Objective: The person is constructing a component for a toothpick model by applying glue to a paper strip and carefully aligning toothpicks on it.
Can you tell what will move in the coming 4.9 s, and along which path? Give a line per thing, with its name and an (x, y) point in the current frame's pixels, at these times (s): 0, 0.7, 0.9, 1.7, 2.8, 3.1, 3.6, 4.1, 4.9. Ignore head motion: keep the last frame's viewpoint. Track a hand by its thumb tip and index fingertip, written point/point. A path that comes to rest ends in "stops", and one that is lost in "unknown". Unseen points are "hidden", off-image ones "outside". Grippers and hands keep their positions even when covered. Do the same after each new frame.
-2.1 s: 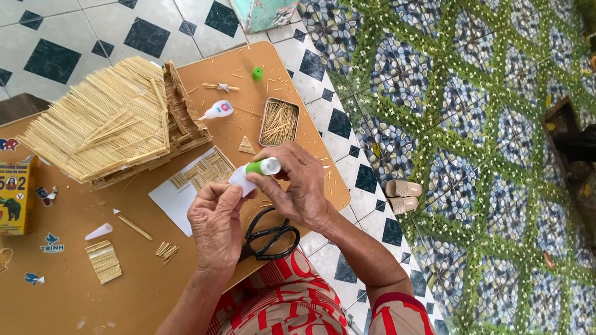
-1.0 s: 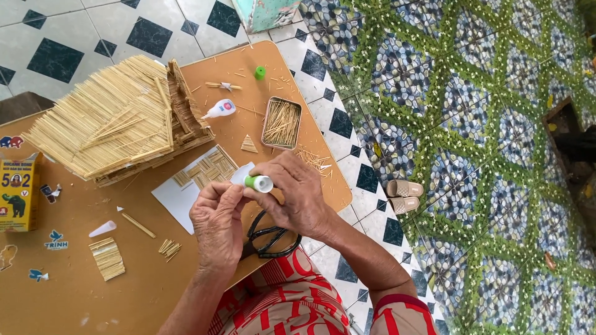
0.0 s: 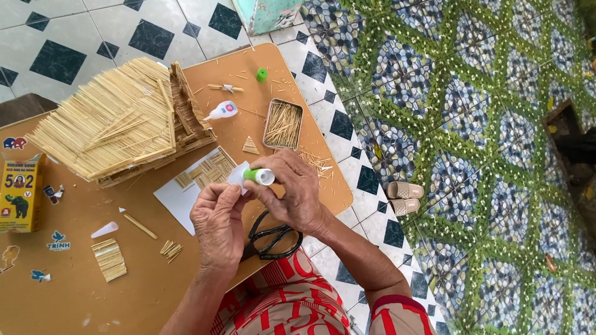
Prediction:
green and white glue stick: (258, 176) (255, 175) (264, 162) (316, 158) (303, 170) stops
small white paper piece: (238, 176) (238, 174) (240, 177) (239, 177) (249, 181) (251, 180) (251, 181) (251, 182) (246, 196)
single wooden toothpick: hidden hidden hidden hidden hidden hidden (319, 202) (323, 205) (254, 198)
left hand: (236, 182)/(234, 191) (237, 180)/(235, 188) (236, 181)/(234, 189) (232, 182)/(230, 191) (243, 184)/(240, 193) (246, 183)/(242, 191) (246, 185)/(241, 191) (246, 187)/(241, 192) (239, 203)/(235, 208)
right hand: (244, 183)/(250, 167) (241, 180)/(246, 169) (246, 169)/(255, 152) (312, 164)/(311, 147) (315, 177)/(320, 159) (323, 207)/(325, 203) (323, 205)/(326, 206) (330, 201)/(330, 204) (264, 200)/(269, 196)

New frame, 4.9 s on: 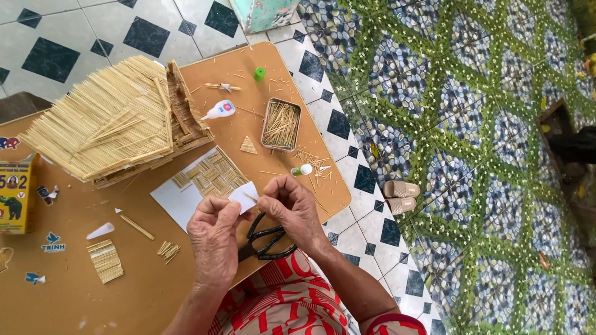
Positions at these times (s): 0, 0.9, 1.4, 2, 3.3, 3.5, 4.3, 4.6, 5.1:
single wooden toothpick: (319, 202) (319, 202) (318, 203) (318, 203) (268, 203) (261, 199) stops
right hand: (262, 200)/(267, 196) (263, 198)/(265, 200) (300, 192)/(289, 199) (322, 209)/(326, 210) (276, 213)/(278, 204) (268, 210)/(265, 202) (272, 207)/(267, 199) (271, 203)/(266, 200) (264, 204)/(262, 200)

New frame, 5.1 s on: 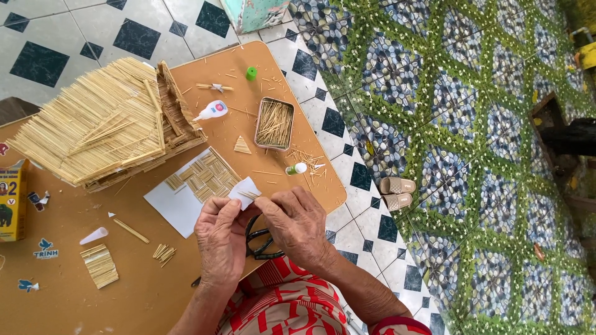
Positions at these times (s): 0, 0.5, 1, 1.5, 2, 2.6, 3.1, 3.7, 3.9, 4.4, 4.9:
small white paper piece: (244, 192) (242, 190) (243, 190) (233, 189) (225, 191) (226, 192) (216, 194) (234, 196) stops
single wooden toothpick: (251, 197) (248, 193) (248, 193) (243, 195) (235, 197) (237, 198) (228, 201) (238, 198) stops
single wooden toothpick: (255, 195) (253, 193) (269, 176) (269, 176) (267, 175) (257, 171) (252, 180) (243, 198) stops
left hand: (236, 202)/(235, 205) (236, 200)/(233, 201) (236, 200)/(233, 201) (226, 199)/(222, 199) (218, 200)/(214, 202) (219, 203)/(215, 203) (209, 205)/(205, 207) (228, 204)/(225, 207) (228, 205)/(224, 206) (231, 206)/(227, 208) (231, 206)/(229, 208)
right hand: (260, 202)/(257, 198) (258, 196)/(254, 195) (255, 198)/(256, 194) (283, 193)/(282, 185) (272, 179)/(271, 172) (263, 177)/(266, 178) (271, 190)/(271, 185) (245, 201)/(242, 195) (245, 196)/(249, 194) (246, 204)/(245, 197) (248, 202)/(245, 198)

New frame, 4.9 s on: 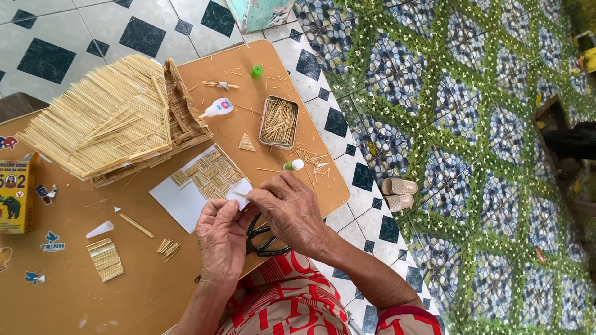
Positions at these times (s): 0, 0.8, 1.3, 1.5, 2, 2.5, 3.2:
small white paper piece: (239, 193) (245, 192) (248, 193) (250, 195) (250, 196) (253, 198) (263, 203)
single wooden toothpick: (243, 195) (256, 198) (255, 196) (257, 197) (258, 199) (259, 200) (269, 203)
single wooden toothpick: (246, 195) (260, 196) (259, 197) (260, 198) (262, 198) (263, 200) (272, 204)
left hand: (234, 203)/(232, 205) (238, 202)/(233, 203) (241, 203)/(236, 204) (244, 205)/(240, 205) (243, 204)/(240, 204) (246, 207)/(242, 208) (258, 214)/(256, 211)
right hand: (252, 198)/(249, 194) (255, 209)/(267, 189) (261, 203)/(261, 199) (263, 202)/(264, 199) (266, 205)/(269, 199) (264, 207)/(264, 198) (276, 208)/(276, 209)

